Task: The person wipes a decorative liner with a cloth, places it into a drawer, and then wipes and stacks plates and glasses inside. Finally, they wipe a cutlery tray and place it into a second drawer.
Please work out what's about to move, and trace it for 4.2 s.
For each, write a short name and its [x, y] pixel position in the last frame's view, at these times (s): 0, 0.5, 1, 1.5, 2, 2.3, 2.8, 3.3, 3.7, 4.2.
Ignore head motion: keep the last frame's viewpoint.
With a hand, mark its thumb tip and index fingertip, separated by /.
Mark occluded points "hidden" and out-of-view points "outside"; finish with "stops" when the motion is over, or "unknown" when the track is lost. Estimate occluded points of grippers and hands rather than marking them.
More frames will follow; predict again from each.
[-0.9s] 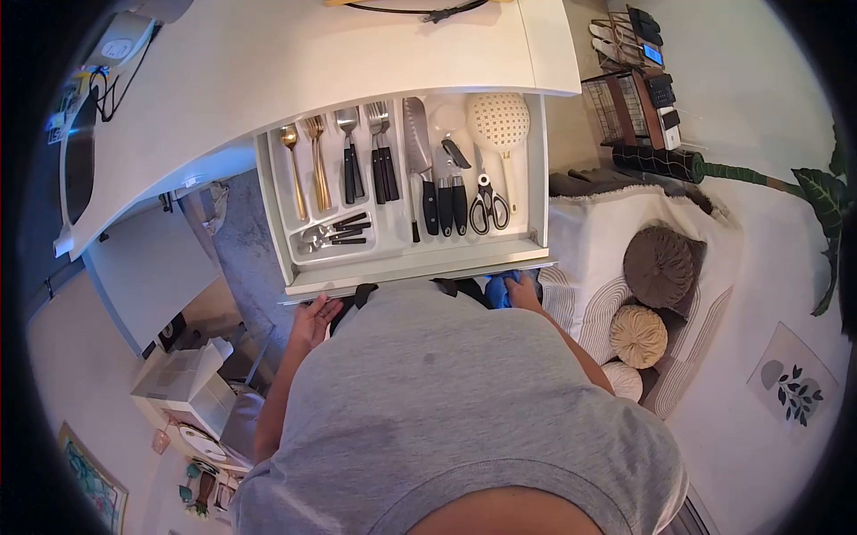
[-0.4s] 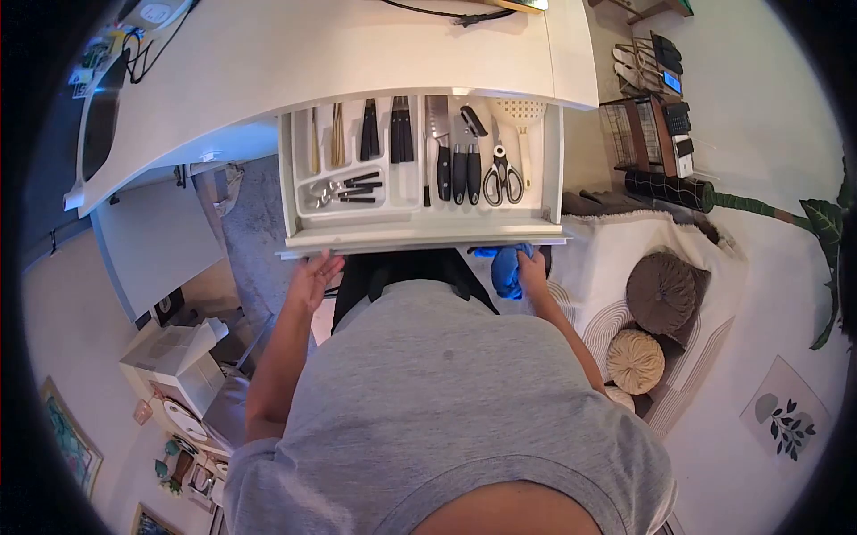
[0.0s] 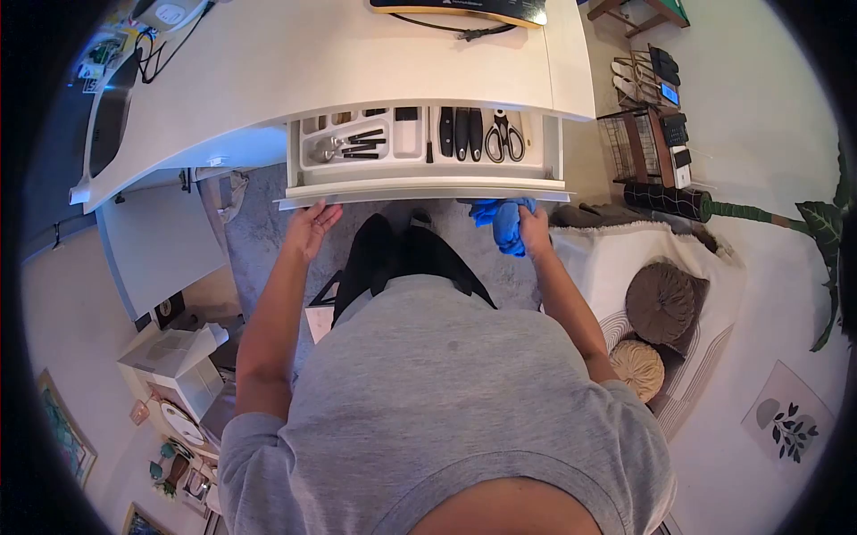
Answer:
white cutlery drawer: [423, 154] [419, 126] [382, 124] [382, 124] [382, 124] [382, 124] [382, 124] [382, 124] [382, 124] [397, 127]
blue cloth: [505, 223] [503, 167] [486, 53] [263, 11] stops
beige cloth with white tag: [234, 194] [234, 194] [234, 194] [234, 194] [234, 194] [234, 194] [176, 241] [192, 193] [427, 123] [422, 131]
left hand: [322, 199]/[322, 192] [320, 133]/[320, 129] [326, 112]/[324, 114] [251, 257]/[241, 248] [247, 280]/[236, 283] [255, 277]/[241, 285] [201, 265]/[188, 268] [184, 220]/[191, 196] [308, 162]/[322, 126] [315, 171]/[335, 136]
right hand: [518, 205]/[513, 206] [517, 148]/[515, 145] [478, 13]/outside [178, 191]/[179, 188] [244, 201]/[245, 196] [244, 193]/[245, 189] [177, 233]/[181, 236] [211, 173]/[211, 170] [417, 125]/[426, 110] [425, 137]/[422, 111]

